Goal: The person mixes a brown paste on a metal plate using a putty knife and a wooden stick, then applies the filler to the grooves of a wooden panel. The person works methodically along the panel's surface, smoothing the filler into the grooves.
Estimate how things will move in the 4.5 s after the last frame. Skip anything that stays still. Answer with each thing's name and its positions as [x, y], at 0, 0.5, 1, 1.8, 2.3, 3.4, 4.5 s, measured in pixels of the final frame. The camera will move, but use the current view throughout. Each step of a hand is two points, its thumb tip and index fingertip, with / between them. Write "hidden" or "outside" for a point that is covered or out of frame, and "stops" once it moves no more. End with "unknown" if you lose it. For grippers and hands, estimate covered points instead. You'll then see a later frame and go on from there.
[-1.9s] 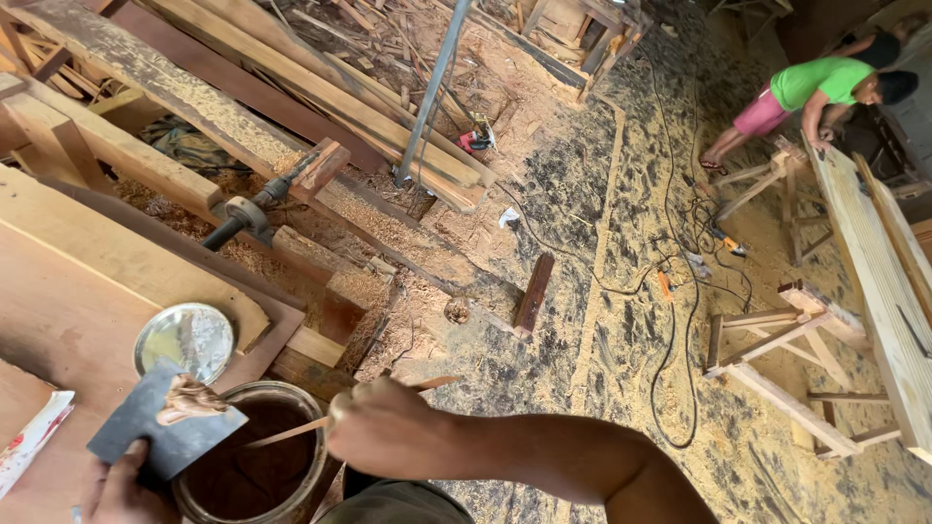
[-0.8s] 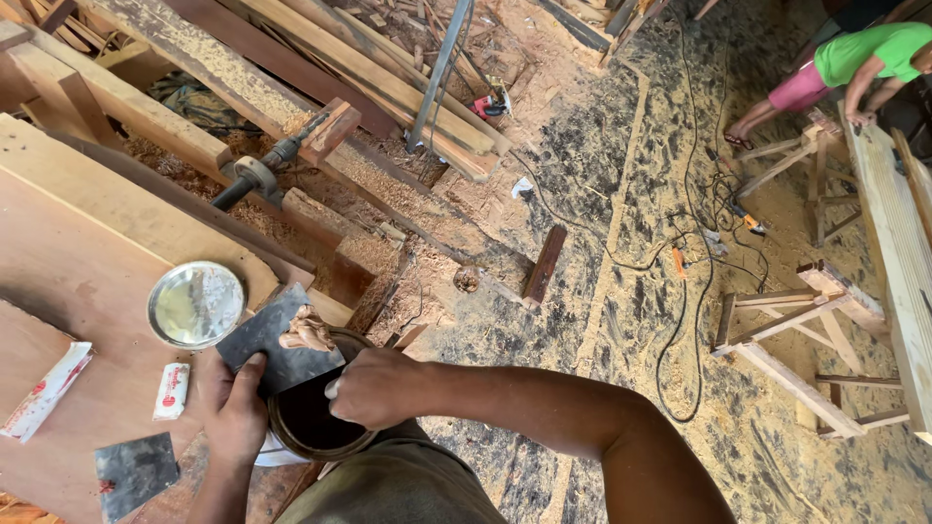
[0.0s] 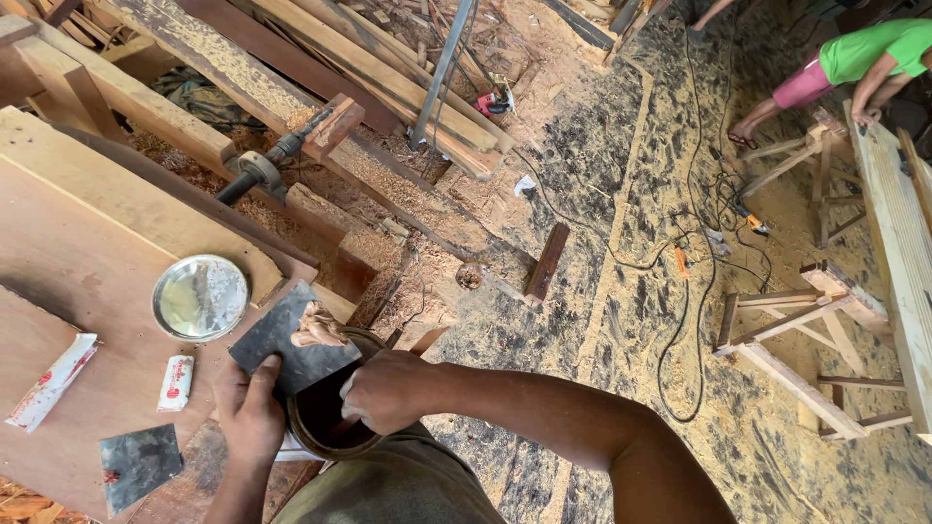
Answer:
large metal mixing plate: [296, 344] [263, 349] [191, 366] [281, 359] [334, 346] [329, 360] [244, 370]
wooden stick: [390, 376] [403, 366] [395, 356] [406, 371] [448, 369] [435, 381] [400, 384]
open can of filler: [332, 408] [320, 403] [276, 404] [324, 415] [309, 408] [335, 403] [312, 404]
left hand: [270, 360]/[277, 342] [237, 373]/[228, 342] [168, 391]/[165, 366] [258, 379]/[263, 356] [313, 362]/[316, 345] [312, 379]/[315, 357] [216, 402]/[214, 375]
right hand: [375, 408]/[364, 419] [397, 373]/[389, 378] [433, 343]/[416, 337] [376, 394]/[376, 397] [425, 384]/[433, 390] [417, 406]/[417, 411] [400, 382]/[392, 388]

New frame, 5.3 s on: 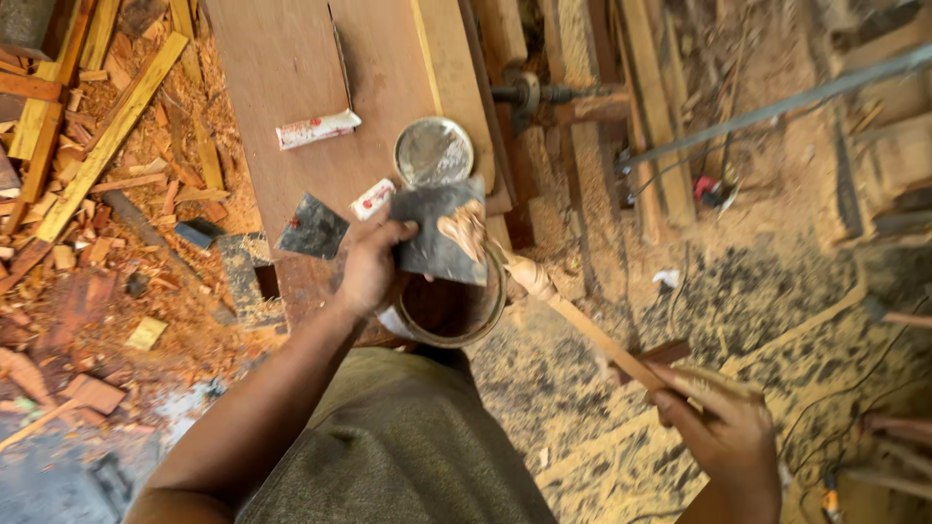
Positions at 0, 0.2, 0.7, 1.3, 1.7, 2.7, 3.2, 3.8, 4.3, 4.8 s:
large metal mixing plate: [440, 231] [473, 237] [507, 254] [486, 250] [484, 245] [477, 238] [484, 252] [478, 240] [492, 245] [469, 233]
wooden stick: [612, 349] [628, 330] [613, 305] [650, 330] [668, 311] [656, 313] [606, 306] [646, 305] [616, 289] [624, 305]
left hand: [406, 228]/[422, 209] [435, 228]/[453, 215] [462, 239]/[485, 222] [444, 233]/[471, 238] [441, 234]/[470, 235] [437, 227]/[469, 227] [437, 231]/[466, 236] [433, 225]/[464, 223] [448, 235]/[478, 231] [429, 222]/[461, 220]
right hand: [661, 397]/[662, 365] [671, 381]/[672, 355] [646, 351]/[642, 331] [733, 387]/[712, 354] [763, 382]/[750, 344] [734, 366]/[720, 342] [651, 350]/[628, 332] [741, 360]/[718, 324] [683, 347]/[665, 321] [695, 356]/[676, 330]

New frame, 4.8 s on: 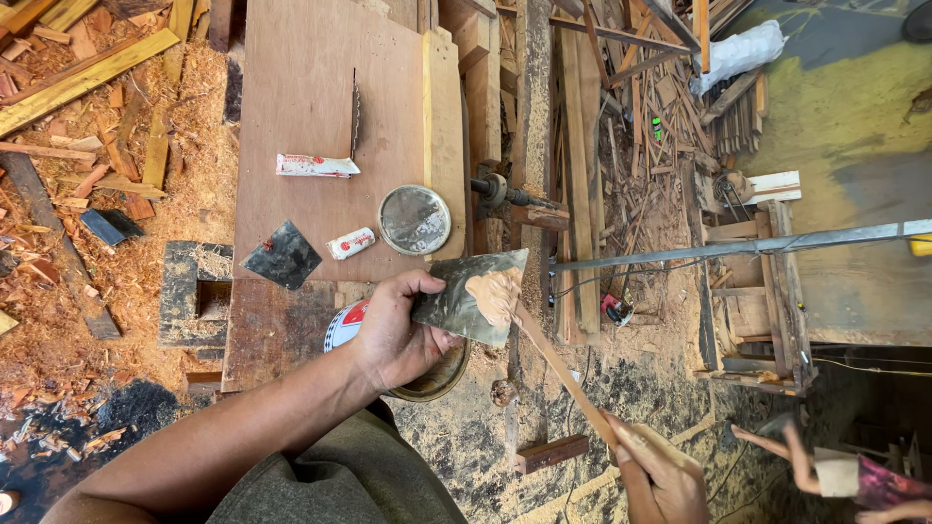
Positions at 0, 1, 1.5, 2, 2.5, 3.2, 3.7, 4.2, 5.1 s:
large metal mixing plate: [472, 297] [459, 288] [470, 302] [455, 295] [455, 303] [299, 237] [229, 277] [218, 335] [100, 266]
wooden stick: [572, 387] [547, 380] [544, 364] [534, 383] [500, 399] [457, 348] [482, 356] stops
left hand: [439, 280]/[467, 284] [423, 273]/[452, 276] [436, 287]/[463, 291] [424, 276]/[450, 279] [422, 285]/[448, 278] [253, 224]/[294, 210] [173, 284]/[212, 255] [192, 361]/[216, 335] [41, 227]/[107, 214]
right hand: [625, 441]/[612, 416] [586, 445]/[584, 422] [577, 427]/[566, 405] [558, 437]/[539, 420] [509, 437]/[486, 424] [468, 344]/[478, 319] [389, 340]/[392, 311] [413, 469]/[405, 444] [262, 274]/[306, 243]

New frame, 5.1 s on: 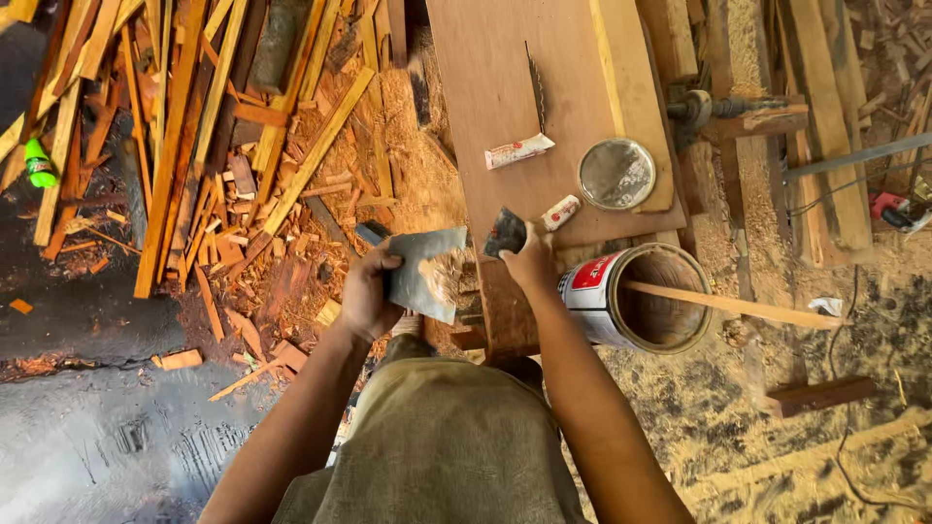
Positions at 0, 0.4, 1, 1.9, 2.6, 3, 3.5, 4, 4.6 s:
large metal mixing plate: [427, 271] [415, 249] [455, 236] [511, 235] [506, 230] [487, 215] [481, 222] [495, 240] [511, 269]
small metal scraper: [505, 234] [509, 240] [527, 244] [589, 261] [556, 273] [549, 282] [543, 311] [577, 328] [589, 316]
left hand: [397, 253]/[420, 234] [386, 237]/[406, 220] [426, 221]/[447, 211] [485, 229]/[499, 220] [477, 226]/[489, 214] [457, 214]/[475, 196] [461, 217]/[472, 205] [473, 233]/[490, 228] [481, 258]/[502, 234]
right hand: [500, 249]/[527, 215] [507, 247]/[542, 230] [547, 258]/[548, 240] [584, 285]/[583, 278] [555, 297]/[560, 274] [562, 297]/[563, 289] [553, 308]/[553, 300] [575, 319]/[582, 311] [628, 345]/[597, 299]

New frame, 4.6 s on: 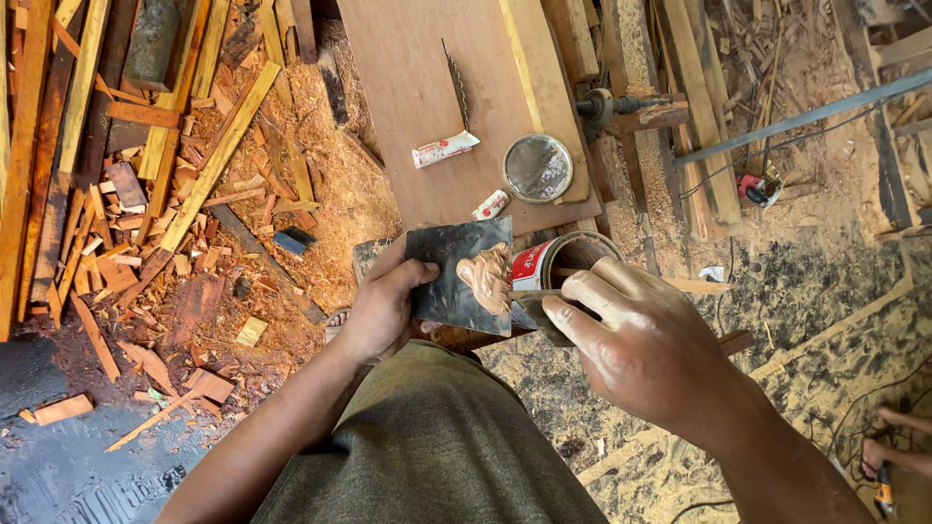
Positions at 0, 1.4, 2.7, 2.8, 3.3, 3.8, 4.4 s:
small metal scraper: [542, 313] [488, 306] [475, 310] [499, 265] [495, 275] [495, 273] [516, 294]
left hand: [430, 267]/[447, 242] [433, 261]/[452, 243] [422, 251]/[443, 244] [422, 256]/[440, 254] [433, 277]/[438, 267] [437, 273]/[440, 263] [441, 271]/[451, 264]
right hand: [579, 336]/[548, 297] [508, 297]/[505, 282] [489, 296]/[489, 280] [508, 287]/[506, 274] [510, 287]/[502, 270] [510, 294]/[508, 276] [528, 303]/[526, 293]

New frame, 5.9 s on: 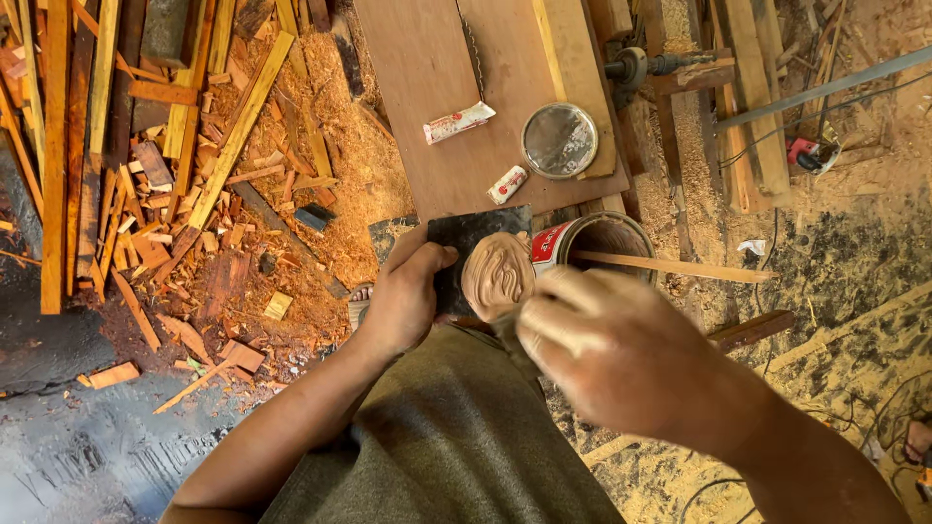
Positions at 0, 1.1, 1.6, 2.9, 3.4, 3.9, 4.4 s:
large metal mixing plate: [479, 263] [457, 238] [426, 199] [469, 246] [470, 218] [460, 127] [550, 175]
small metal scraper: [511, 335] [529, 305] [562, 280] [593, 234] [507, 239] [506, 256] [601, 190]
left hand: [446, 268]/[449, 259] [418, 224]/[438, 229] [389, 189]/[406, 196] [453, 205]/[480, 200] [474, 186]/[482, 213] [455, 84]/[456, 96] [508, 144]/[540, 114]
right hand: [537, 329]/[533, 311] [536, 329]/[529, 291] [587, 298]/[567, 270] [602, 208]/[598, 203] [515, 214]/[509, 206] [516, 237]/[508, 230] [605, 182]/[573, 149]

